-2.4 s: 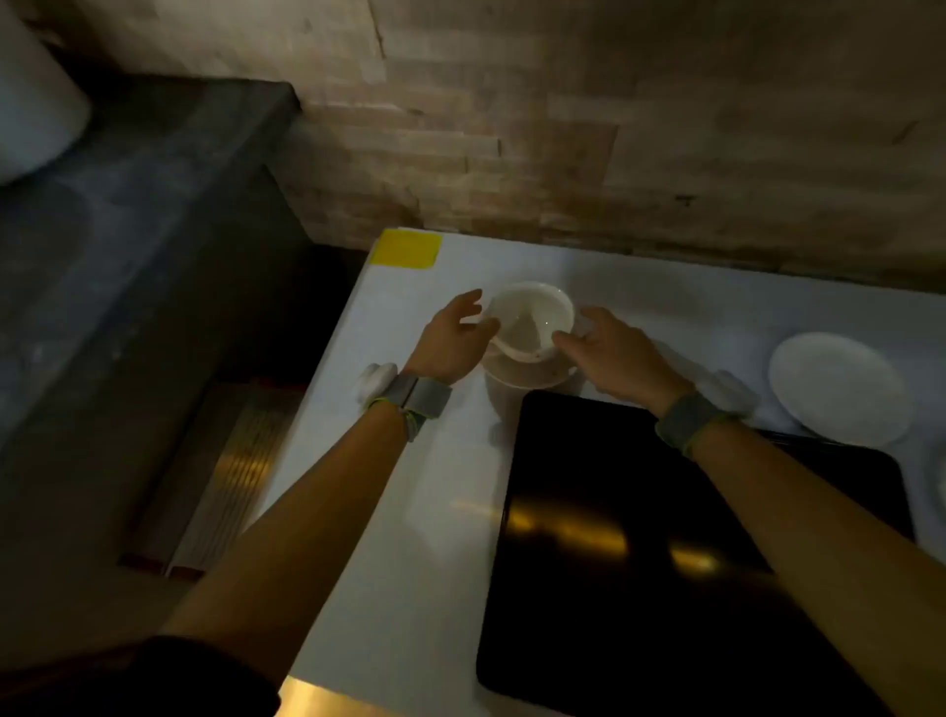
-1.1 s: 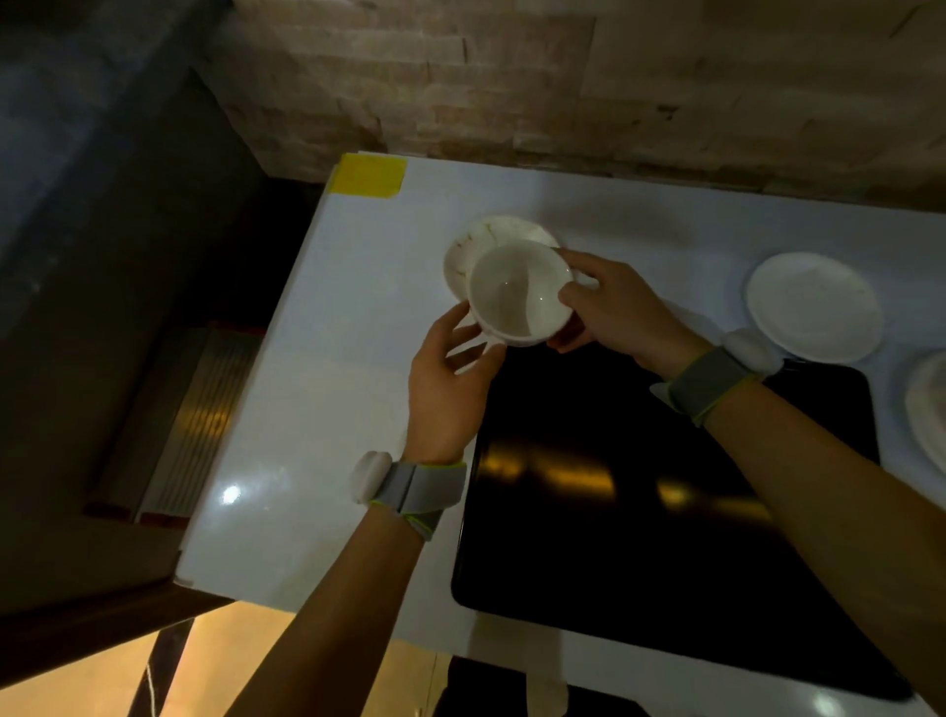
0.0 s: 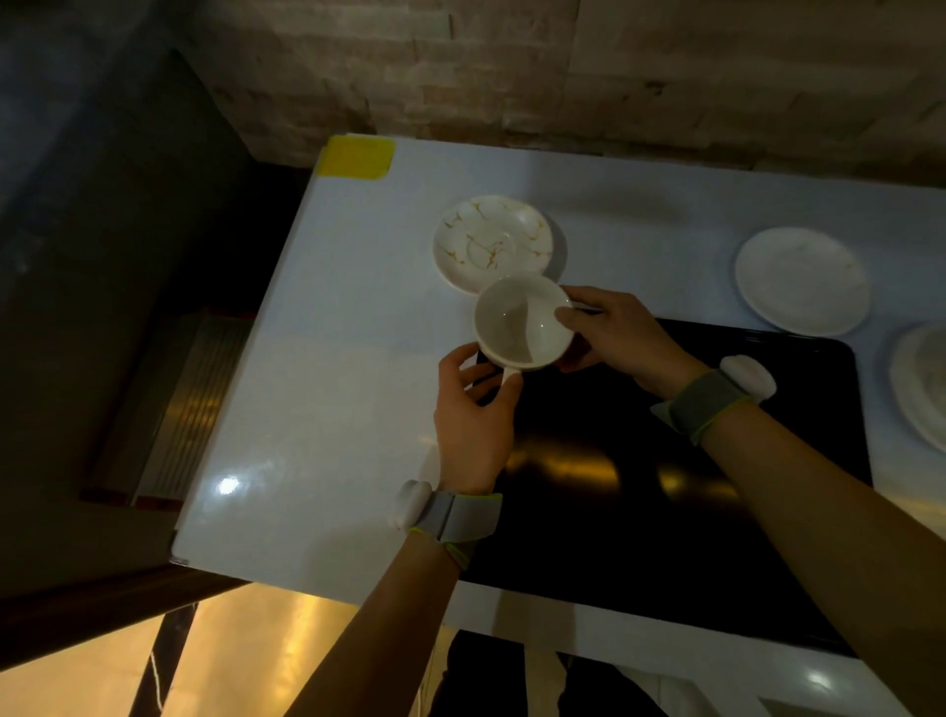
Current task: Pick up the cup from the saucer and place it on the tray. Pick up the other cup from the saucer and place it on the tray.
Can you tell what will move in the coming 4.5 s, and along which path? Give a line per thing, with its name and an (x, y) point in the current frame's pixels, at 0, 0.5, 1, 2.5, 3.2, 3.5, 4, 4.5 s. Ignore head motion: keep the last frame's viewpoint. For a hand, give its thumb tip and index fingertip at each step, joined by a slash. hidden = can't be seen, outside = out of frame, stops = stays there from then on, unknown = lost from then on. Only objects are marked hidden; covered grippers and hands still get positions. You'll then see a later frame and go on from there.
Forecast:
white cup with handle: hidden outside outside outside outside (910, 329) (697, 332) (628, 340)
left hand: (518, 368)/(482, 340) (508, 374)/(490, 361) (624, 354)/(637, 362) outside outside (905, 385)/(853, 302) (690, 384)/(651, 314) (620, 389)/(576, 328)
right hand: (557, 309)/(550, 289) (584, 304)/(578, 313) (715, 292)/(691, 311) outside outside (940, 361)/outside (725, 354)/(755, 307) (652, 365)/(673, 321)

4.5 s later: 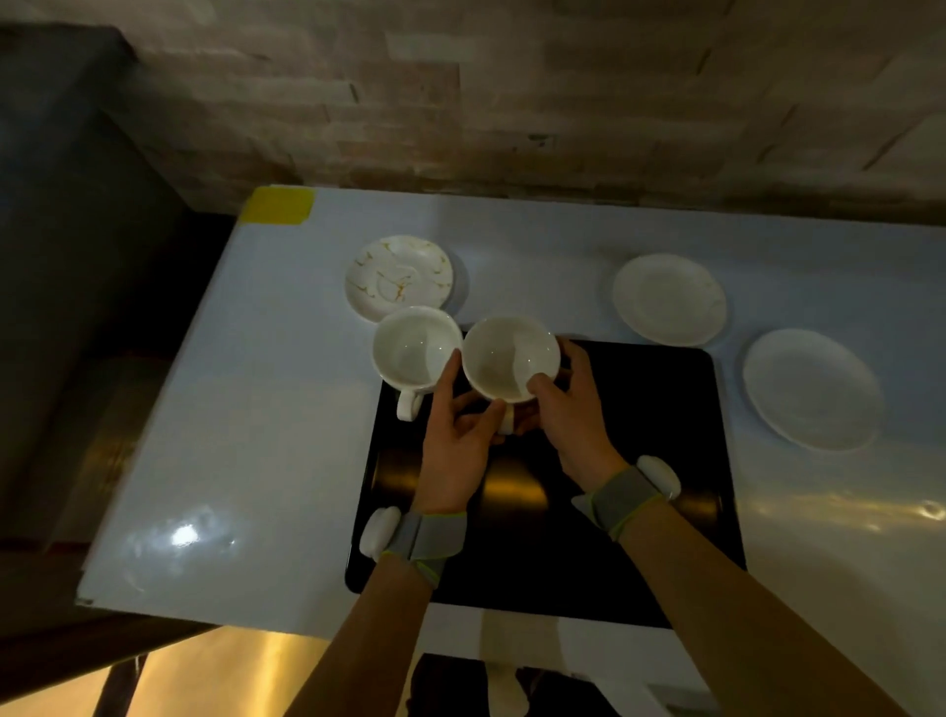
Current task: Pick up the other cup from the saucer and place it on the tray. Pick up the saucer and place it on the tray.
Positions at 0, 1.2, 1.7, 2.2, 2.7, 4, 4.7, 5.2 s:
small white saucer: (670, 300) (670, 300) (670, 300) (670, 300) (670, 300) (680, 293) (656, 375) (637, 403)
left hand: (499, 402)/(459, 350) (503, 399)/(462, 348) (482, 393)/(463, 376) (596, 298)/(598, 305) (642, 292)/(623, 265) (632, 295)/(631, 260) (604, 385)/(590, 343) (587, 413)/(574, 370)
right hand: (531, 379)/(549, 340) (526, 368)/(549, 335) (591, 343)/(584, 340) (717, 300)/(714, 308) (719, 301)/(749, 265) (726, 314)/(741, 285) (711, 384)/(712, 353) (688, 408)/(689, 374)

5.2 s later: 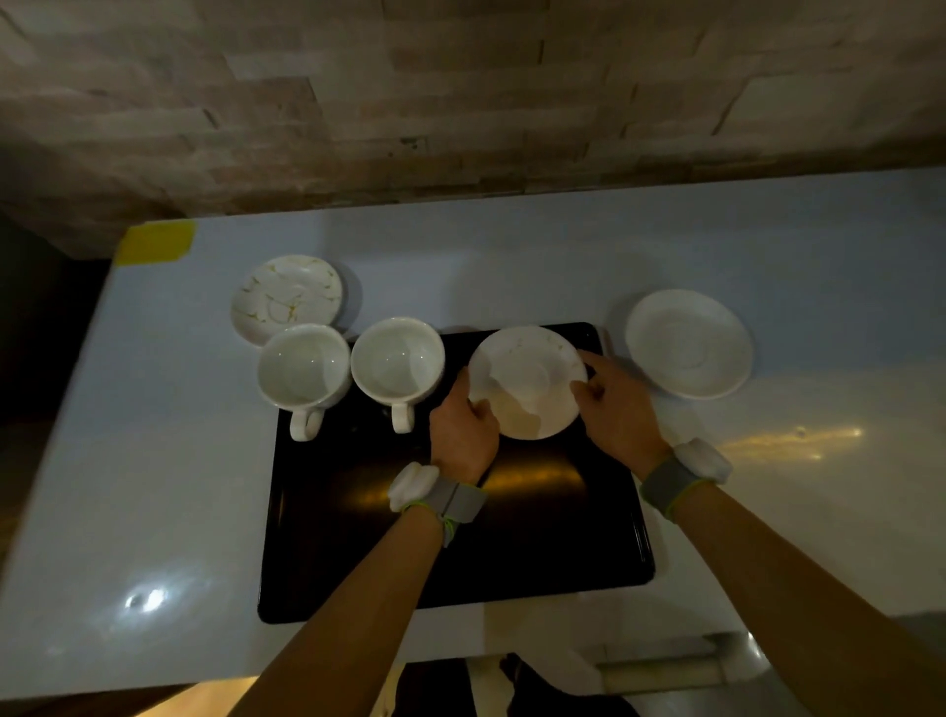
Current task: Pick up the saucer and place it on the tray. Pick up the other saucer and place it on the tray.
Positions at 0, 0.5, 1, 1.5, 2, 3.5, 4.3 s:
larger plain white saucer: (689, 343) (689, 343) (689, 343) (689, 343) (689, 343) (536, 374) (525, 382)
left hand: (481, 401)/(467, 362) (482, 399)/(466, 360) (536, 363)/(514, 340) (644, 324)/(626, 294) (640, 339)/(630, 319) (483, 391)/(487, 359) (474, 398)/(476, 369)
right hand: (576, 380)/(574, 347) (573, 382)/(573, 349) (618, 350)/(632, 335) (729, 345)/(792, 315) (728, 367)/(743, 348) (584, 376)/(592, 349) (573, 385)/(581, 356)

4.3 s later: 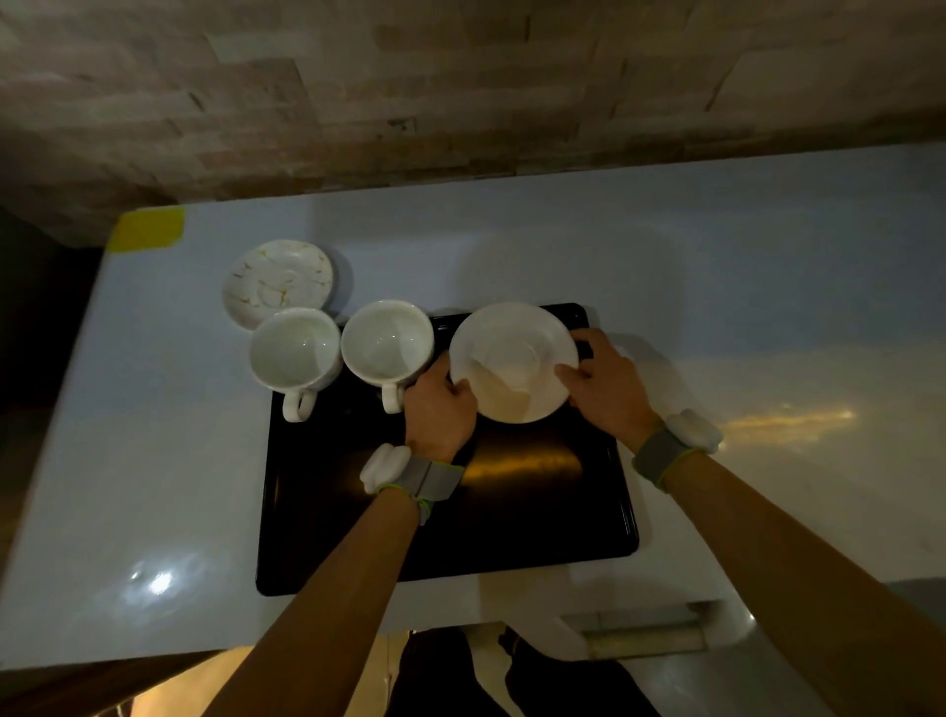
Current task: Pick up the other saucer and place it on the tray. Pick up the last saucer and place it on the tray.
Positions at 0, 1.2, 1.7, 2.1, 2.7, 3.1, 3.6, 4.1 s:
gold-veined white saucer: (278, 284) (278, 284) (278, 284) (278, 286) (303, 246) (416, 256) (516, 329) (516, 357)
left hand: (462, 378)/(464, 350) (264, 282)/(264, 283) (222, 296)/(194, 266) (222, 307)/(221, 278) (235, 266)/(238, 232) (346, 268)/(353, 229) (451, 338)/(453, 295) (462, 370)/(451, 329)
right hand: (560, 364)/(568, 336) (378, 244)/(399, 263) (298, 264)/(327, 231) (318, 283)/(315, 256) (354, 250)/(352, 219) (470, 261)/(471, 232) (568, 332)/(566, 298) (566, 355)/(564, 319)

